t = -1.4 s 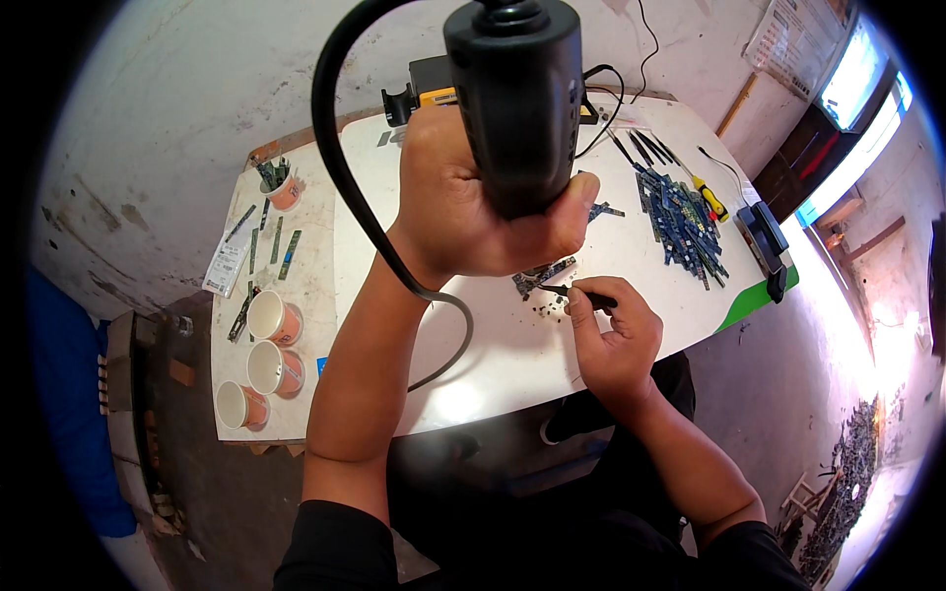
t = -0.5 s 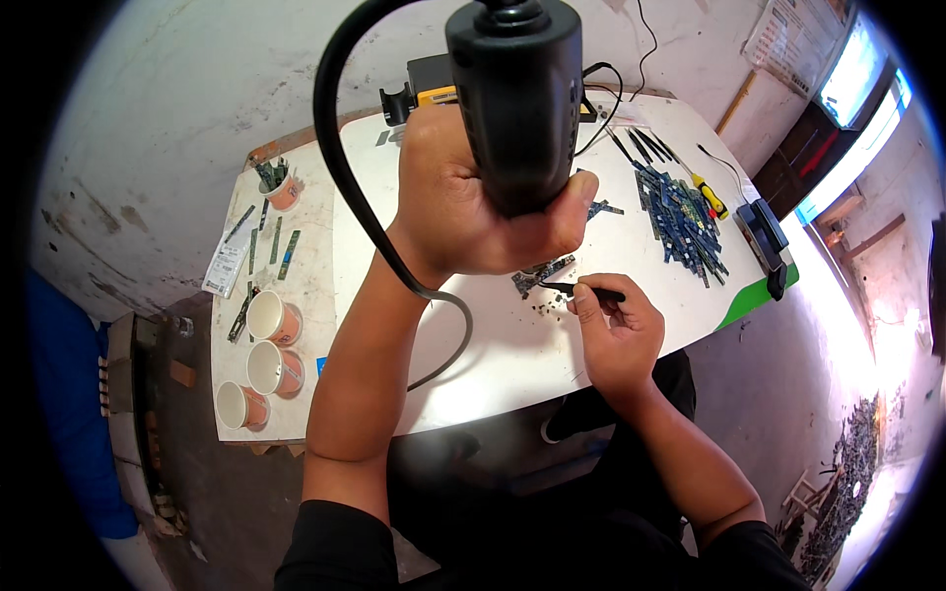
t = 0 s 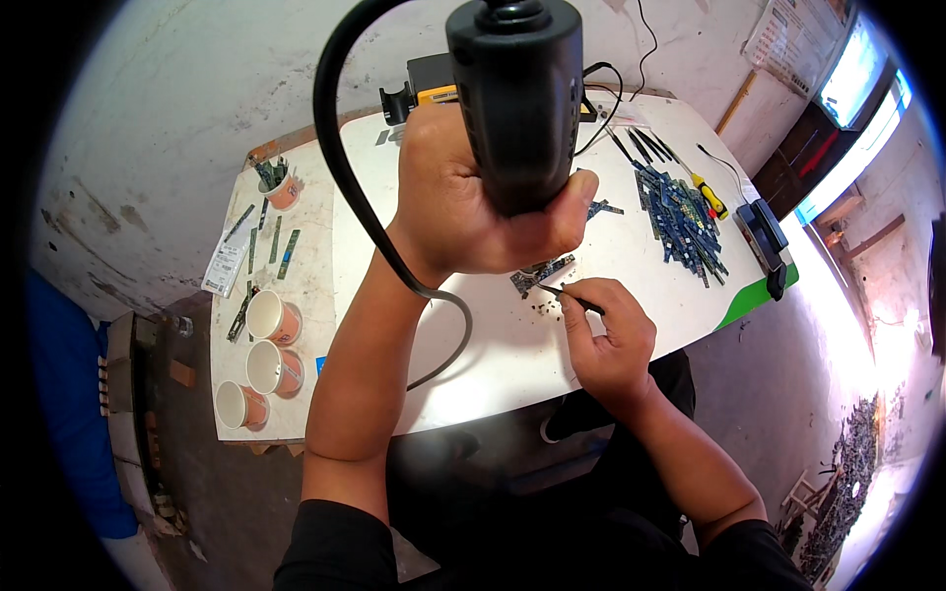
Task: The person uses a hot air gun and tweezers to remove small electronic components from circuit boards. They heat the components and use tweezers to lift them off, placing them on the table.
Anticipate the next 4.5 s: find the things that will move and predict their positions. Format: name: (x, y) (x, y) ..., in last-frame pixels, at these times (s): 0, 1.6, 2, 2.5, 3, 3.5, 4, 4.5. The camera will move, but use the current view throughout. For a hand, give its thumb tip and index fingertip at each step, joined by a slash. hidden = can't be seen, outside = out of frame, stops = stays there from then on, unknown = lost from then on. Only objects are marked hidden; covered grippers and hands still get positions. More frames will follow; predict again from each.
black hot air gun: (520, 124) (528, 123) (528, 124) (522, 122) (502, 126) stops
black curved tweezers: (572, 298) (568, 292) (569, 292) (571, 293) (580, 386) (577, 349) (602, 348) (606, 335)
left hand: (579, 187)/(539, 187) (583, 182)/(541, 184) (582, 183)/(540, 188) (581, 176)/(542, 180) (570, 166)/(533, 170) (534, 162)/(529, 150) (541, 161)/(531, 145) (567, 168)/(529, 167)

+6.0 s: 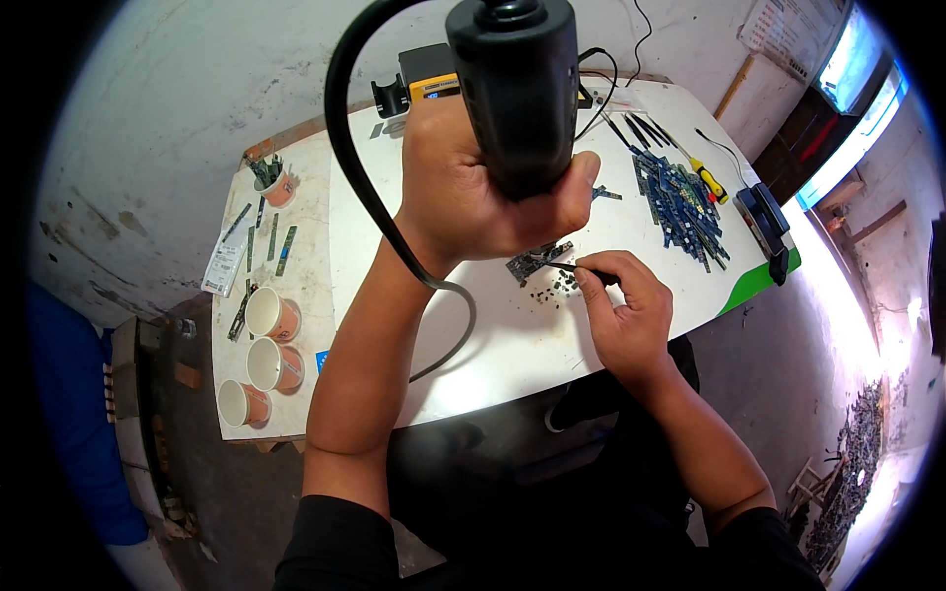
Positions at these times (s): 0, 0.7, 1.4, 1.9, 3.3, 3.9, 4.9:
black hot air gun: (519, 114) (518, 112) (522, 113) (525, 114) (516, 105) (529, 110) (540, 126)
black curved tweezers: (581, 270) (582, 270) (583, 270) (584, 270) (595, 318) stops
left hand: (582, 166)/(545, 171) (581, 163)/(544, 170) (583, 165)/(546, 172) (564, 170)/(550, 122) (578, 147)/(542, 157) (568, 161)/(548, 131) (578, 168)/(550, 147)
right hand: (585, 274)/(585, 265) (585, 272)/(585, 261) (583, 273)/(584, 261) (585, 272)/(586, 262) (598, 318)/(598, 312) stops

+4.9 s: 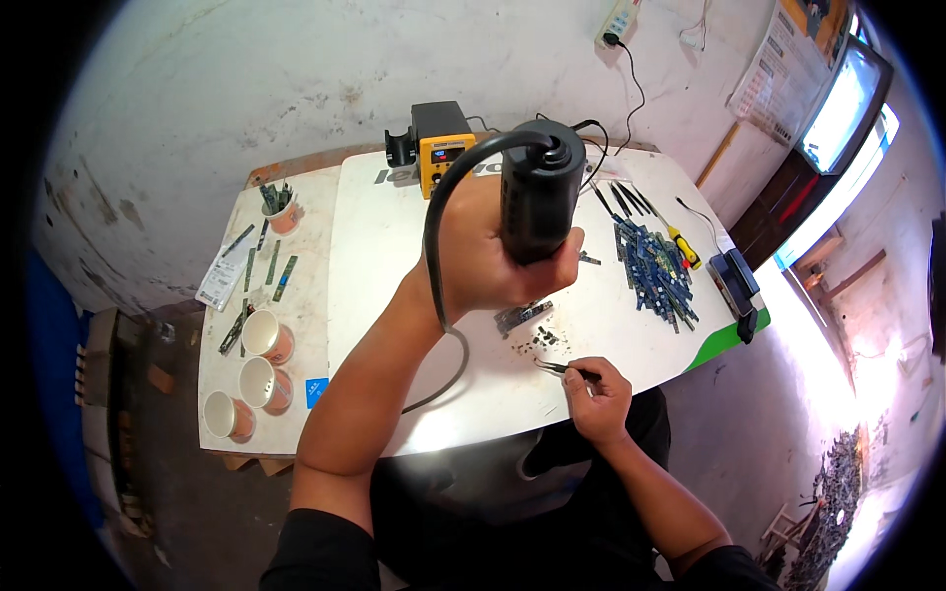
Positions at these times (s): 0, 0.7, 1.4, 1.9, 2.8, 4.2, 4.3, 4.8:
black curved tweezers: (568, 371) (576, 366) (564, 324) (558, 325) (569, 364) stops
left hand: (565, 242)/(544, 224) (576, 251)/(552, 238) (569, 242)/(539, 232) (572, 246)/(545, 231) (568, 240)/(530, 245) (570, 248)/(541, 239) stops
right hand: (570, 374)/(572, 369) (577, 368)/(578, 363) (564, 321)/(568, 316) (558, 325)/(559, 318) (570, 367)/(572, 362) stops

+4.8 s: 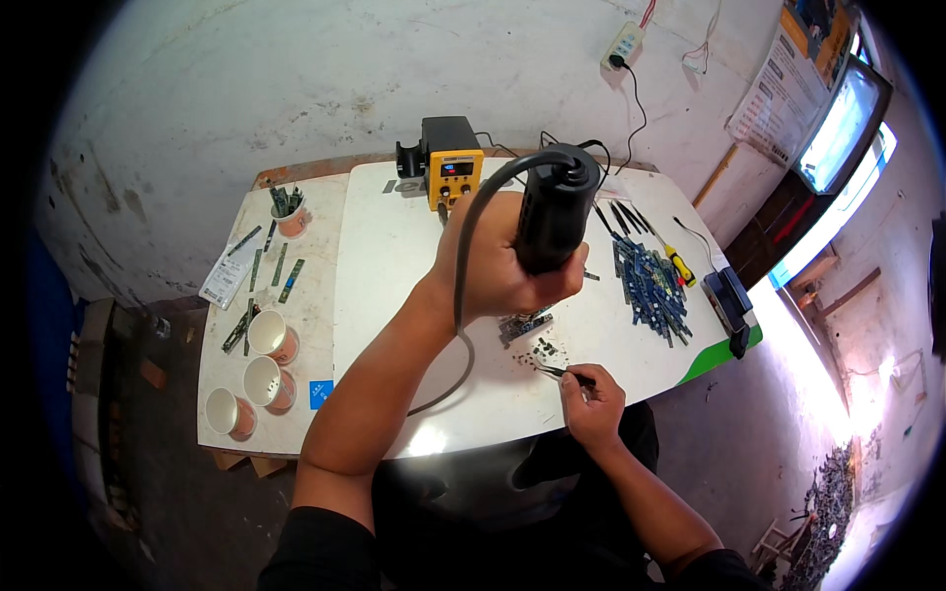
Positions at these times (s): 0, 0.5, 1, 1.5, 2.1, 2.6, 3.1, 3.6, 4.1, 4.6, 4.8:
black hot air gun: (554, 219) (552, 216) (551, 214) (568, 231) (569, 230) (569, 232) (569, 237) (565, 232) (553, 223) stops
black curved tweezers: (566, 375) (566, 375) (567, 376) (566, 375) (566, 375) (567, 376) (568, 376) (567, 375) (567, 376) (569, 349) (561, 342)
left hand: (577, 259)/(551, 252) (575, 259)/(551, 252) (576, 258)/(549, 251) (588, 274)/(568, 252) (584, 276)/(564, 252) (583, 270)/(549, 265) (586, 277)/(576, 247) (580, 273)/(571, 245) (577, 263)/(560, 246) stops
right hand: (568, 375)/(570, 371) (567, 377)/(570, 371) (568, 378)/(571, 372) (567, 379)/(569, 372) (567, 378)/(569, 372) (567, 378)/(570, 373) (568, 380)/(571, 374) (568, 379)/(571, 373) (567, 379)/(570, 374) (571, 353)/(575, 344) (560, 344)/(565, 334)

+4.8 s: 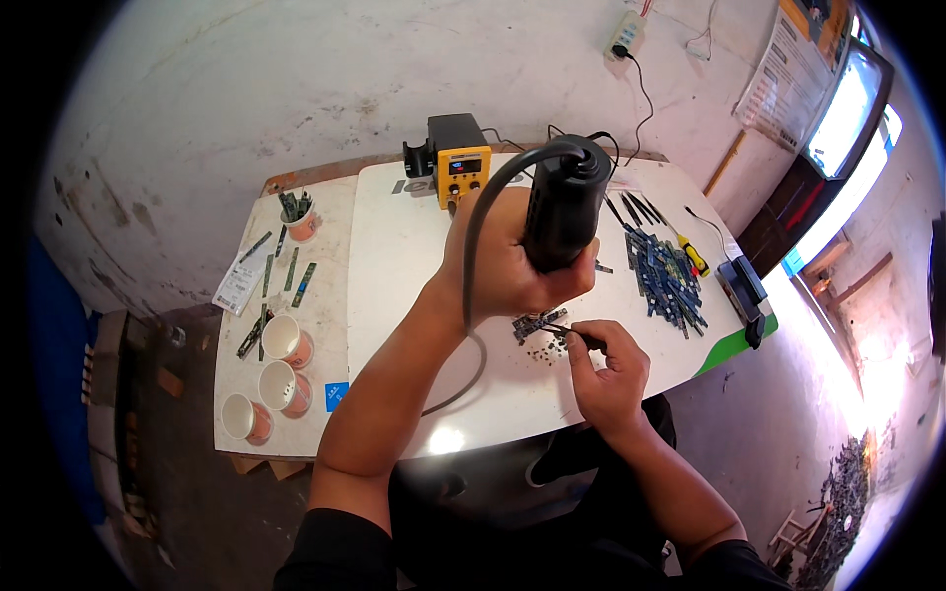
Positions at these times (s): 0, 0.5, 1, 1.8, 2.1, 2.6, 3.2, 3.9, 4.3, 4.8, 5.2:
black hot air gun: (563, 213) (563, 212) (559, 212) (553, 212) (539, 206) (526, 204) (527, 202) (526, 202) (535, 207) stops
black curved tweezers: (575, 337) (569, 334) (573, 334) (548, 395) (567, 375) (607, 349) stops
left hand: (588, 256)/(572, 247) (585, 255)/(571, 246) (587, 251)/(569, 245) (588, 245)/(559, 249) (577, 240)/(559, 222) (579, 234)/(553, 236) (580, 232)/(553, 235) (580, 231)/(553, 231) (588, 236)/(561, 238) (578, 241)/(561, 229) (593, 242)/(566, 244)
right hand: (574, 339)/(579, 329) (568, 333)/(571, 327) (573, 336)/(576, 328) (552, 398)/(553, 391) (571, 376)/(573, 370) (611, 352)/(613, 347) stops

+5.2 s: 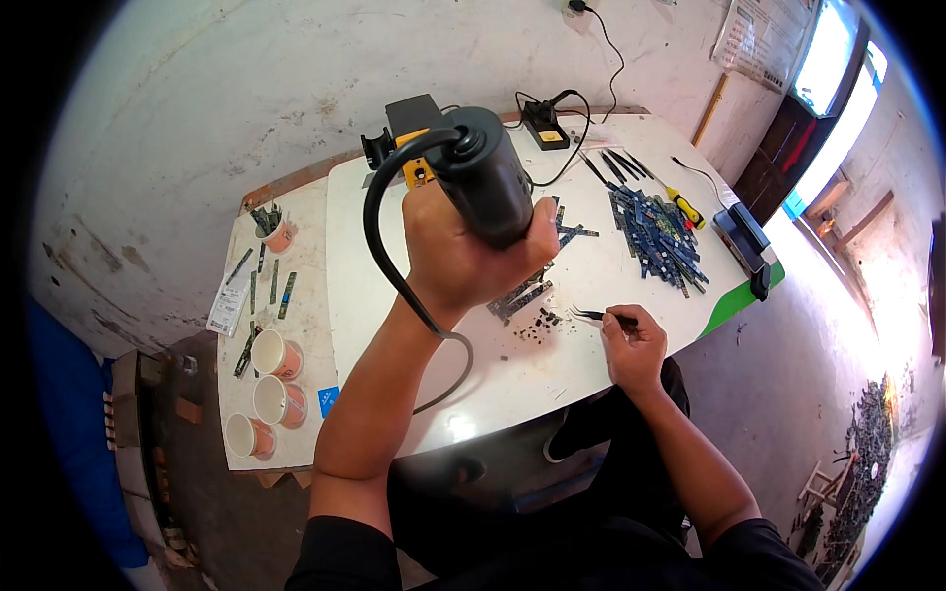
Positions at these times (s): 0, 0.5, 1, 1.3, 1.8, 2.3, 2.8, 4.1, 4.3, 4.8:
black curved tweezers: (604, 318) (604, 318) (605, 318) (605, 317) (606, 316) (606, 316) (606, 317) (568, 291) stops
left hand: (549, 210)/(518, 216) (538, 203)/(510, 206) (540, 206)/(514, 209) (548, 212)/(521, 215) (541, 205)/(511, 208) (537, 212)/(512, 194) (550, 212)/(520, 211) (528, 205)/(504, 193) (536, 207)/(512, 201) (539, 201)/(510, 209)

